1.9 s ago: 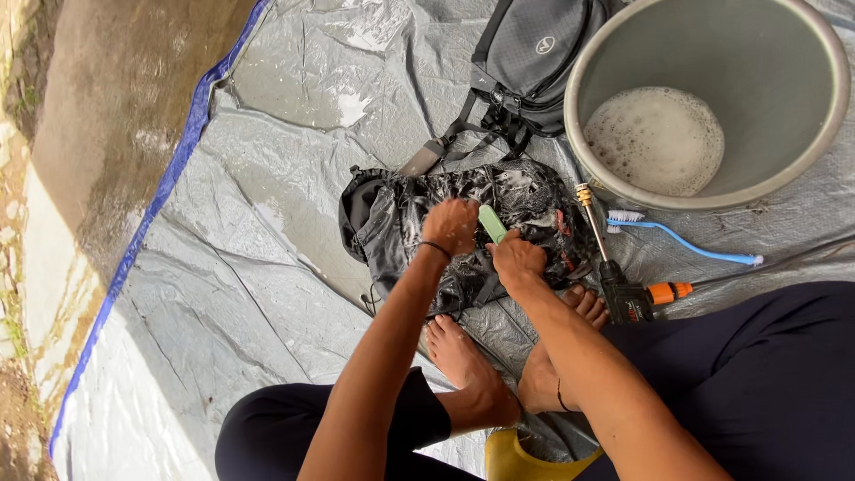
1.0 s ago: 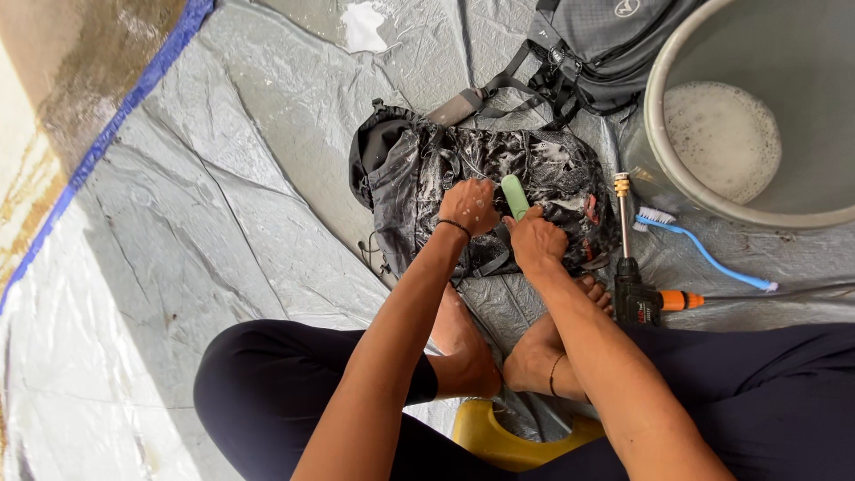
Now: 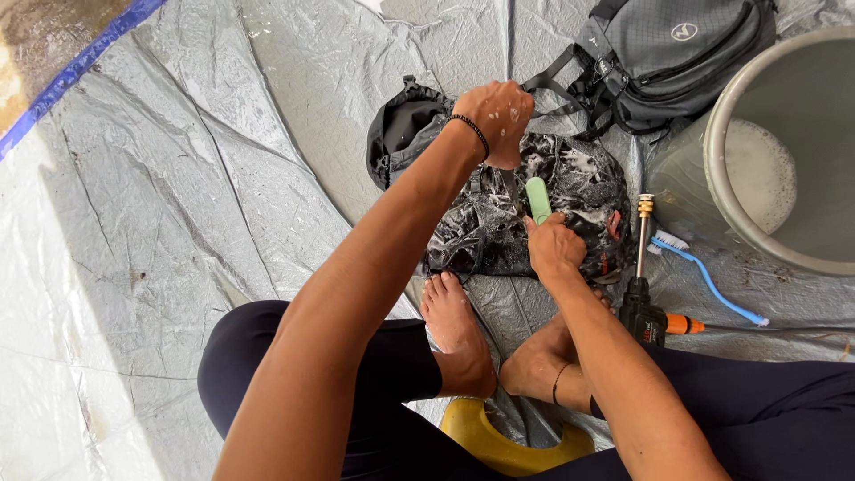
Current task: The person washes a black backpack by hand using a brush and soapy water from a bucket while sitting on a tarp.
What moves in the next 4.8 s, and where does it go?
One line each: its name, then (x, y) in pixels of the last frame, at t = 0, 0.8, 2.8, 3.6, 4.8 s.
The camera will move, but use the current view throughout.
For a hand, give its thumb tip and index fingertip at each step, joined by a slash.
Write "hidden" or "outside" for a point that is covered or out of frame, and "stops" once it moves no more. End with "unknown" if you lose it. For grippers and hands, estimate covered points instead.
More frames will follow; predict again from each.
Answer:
green scrub brush: (538, 200) (543, 199) (645, 84) (502, 206) (526, 204)
left hand: (510, 152)/(505, 140) (545, 181)/(536, 182) (480, 94)/(523, 91) (423, 200)/(424, 212) (475, 234)/(474, 230)
right hand: (530, 223)/(557, 233) (536, 217)/(563, 223) (682, 100)/(671, 141) (496, 224)/(508, 237) (514, 227)/(540, 231)

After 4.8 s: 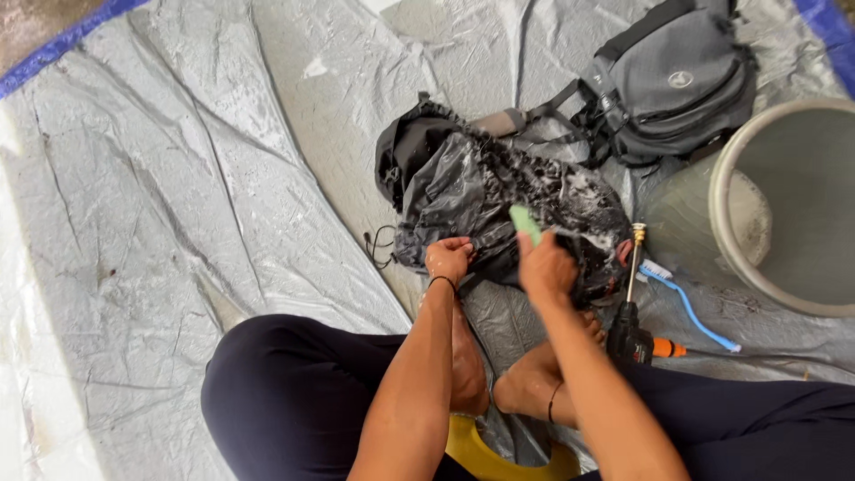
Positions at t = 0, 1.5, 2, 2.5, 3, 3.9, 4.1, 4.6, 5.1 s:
green scrub brush: (526, 224) (525, 212) (563, 176) (488, 196) (462, 197) (568, 204) (526, 239) (584, 238) (601, 229)
left hand: (474, 250)/(473, 246) (476, 226)/(459, 212) (484, 245)/(470, 246) (484, 249)/(473, 246) (484, 252)/(474, 248) (488, 257)/(478, 247) (487, 257)/(476, 245) (482, 253)/(478, 253) (441, 193)/(434, 191)
right hand: (514, 245)/(537, 252) (529, 233)/(550, 244) (544, 201)/(567, 217) (491, 211)/(516, 217) (467, 205)/(494, 214) (557, 222)/(575, 244) (536, 255)/(558, 274) (566, 265)/(596, 282) (588, 244)/(605, 269)

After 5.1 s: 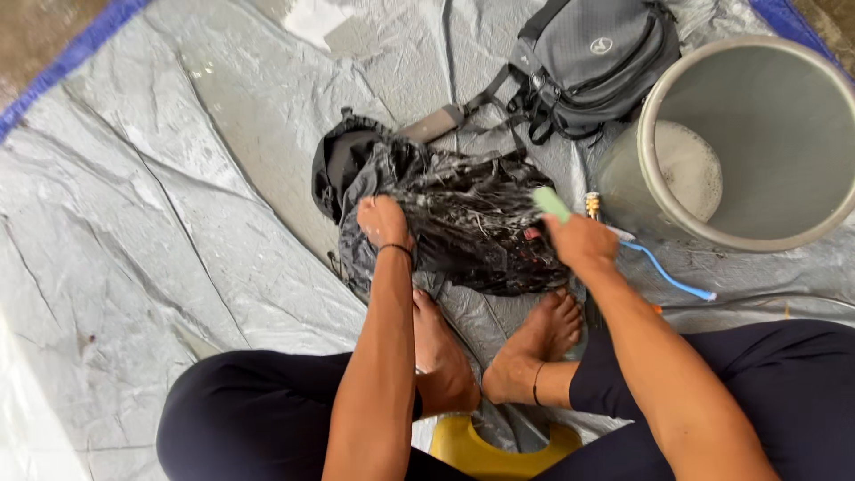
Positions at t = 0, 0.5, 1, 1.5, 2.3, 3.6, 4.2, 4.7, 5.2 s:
green scrub brush: (552, 206) (543, 201) (507, 225) (537, 181) (546, 222) hidden (650, 201) (505, 208) (501, 199)
left hand: (389, 199)/(383, 199) (509, 279)/(504, 252) (511, 287)/(502, 253) (512, 291)/(500, 256) (513, 290)/(501, 255) (526, 268)/(509, 238) (530, 270)/(510, 237) (524, 275)/(487, 239) (525, 277)/(488, 239)
right hand: (542, 223)/(564, 244) (535, 228)/(562, 237) (511, 234)/(541, 234) (526, 199)/(554, 216) (554, 233)/(571, 261) (662, 183)/(657, 193) (612, 176)/(604, 204) (513, 239)/(532, 232) (501, 217)/(528, 231)

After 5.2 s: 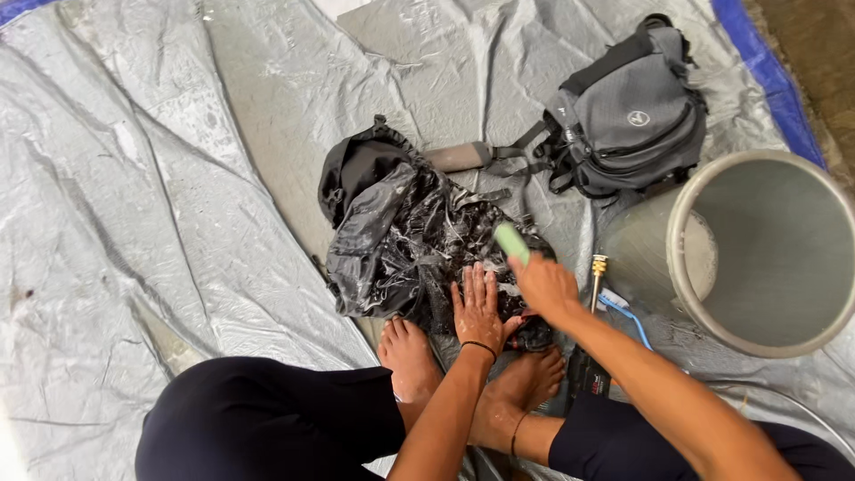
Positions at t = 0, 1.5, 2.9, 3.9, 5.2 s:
black soapy backpack: (434, 240) (435, 242) (455, 245) (472, 270) (464, 221)
green scrub brush: (513, 244) (420, 282) (523, 262) (612, 198) (720, 197)
left hand: (521, 326)/(491, 280) (514, 318)/(499, 275) (402, 245)/(390, 250) (377, 236)/(362, 221) (390, 243)/(381, 236)
right hand: (511, 263)/(533, 281) (426, 302)/(457, 288) (520, 286)/(546, 265) (587, 244)/(596, 251) (703, 217)/(682, 219)

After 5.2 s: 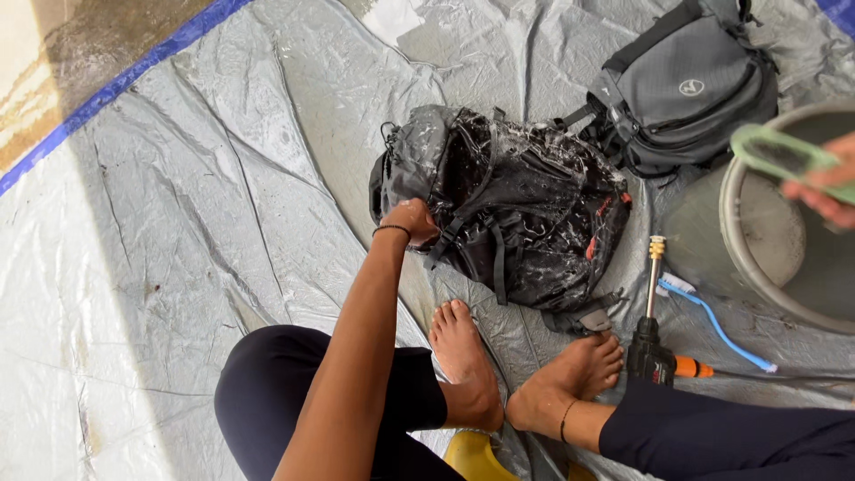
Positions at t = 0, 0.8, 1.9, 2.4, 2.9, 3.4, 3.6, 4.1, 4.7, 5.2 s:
green scrub brush: (791, 160) (814, 178) (507, 223) (502, 229) (508, 236) (514, 228) (514, 228) (514, 228) (558, 242) (439, 242)
left hand: (435, 236)/(428, 231) (444, 255)/(445, 243) (493, 234)/(486, 221) (497, 232)/(485, 236) (495, 228)/(484, 235) (485, 238)/(474, 222) (457, 213)/(451, 204) (440, 220)/(418, 203) (452, 230)/(449, 229) (431, 242)/(417, 242)
right hand: (772, 183)/(748, 190) (733, 182)/(713, 197) (502, 240)/(498, 228) (495, 262)/(489, 237) (500, 248)/(500, 235) (497, 232)/(486, 233) (498, 232)/(485, 232) (499, 233)/(487, 232) (523, 239)/(527, 236) (433, 265)/(448, 243)

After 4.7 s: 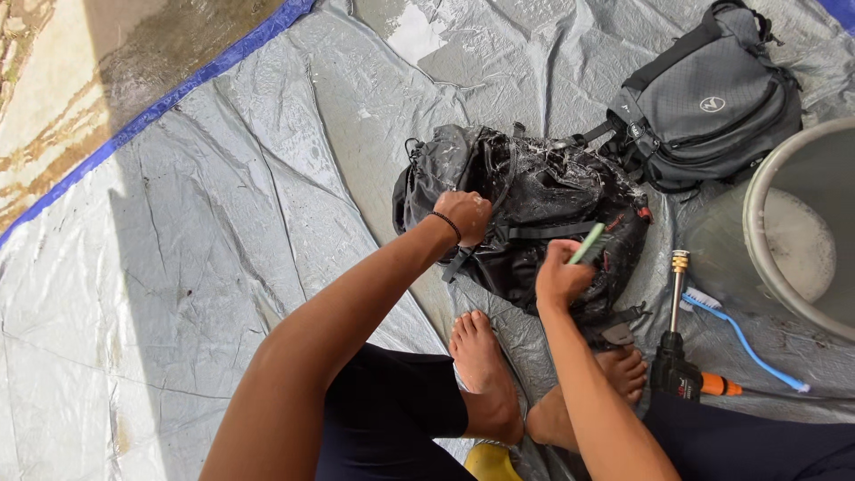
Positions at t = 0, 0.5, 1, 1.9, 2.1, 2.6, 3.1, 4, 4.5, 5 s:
green scrub brush: (586, 246) (466, 243) (475, 247) (476, 243) (482, 235) (501, 228) (509, 230) (500, 226) (492, 234) (508, 246)
left hand: (480, 231)/(477, 230) (457, 244)/(443, 244) (467, 269)/(461, 263) (462, 251)/(460, 255) (470, 255)/(475, 258) (479, 266)/(492, 256) (501, 256)/(498, 261) (491, 257)/(491, 268) (493, 259)/(490, 264) (477, 268)/(468, 277)
right hand: (551, 243)/(554, 240) (459, 266)/(475, 245) (475, 263)/(483, 245) (481, 264)/(494, 251) (488, 255)/(508, 256) (510, 250)/(520, 256) (511, 256)/(508, 255) (503, 241)/(509, 247) (487, 252)/(494, 258) (507, 266)/(523, 265)

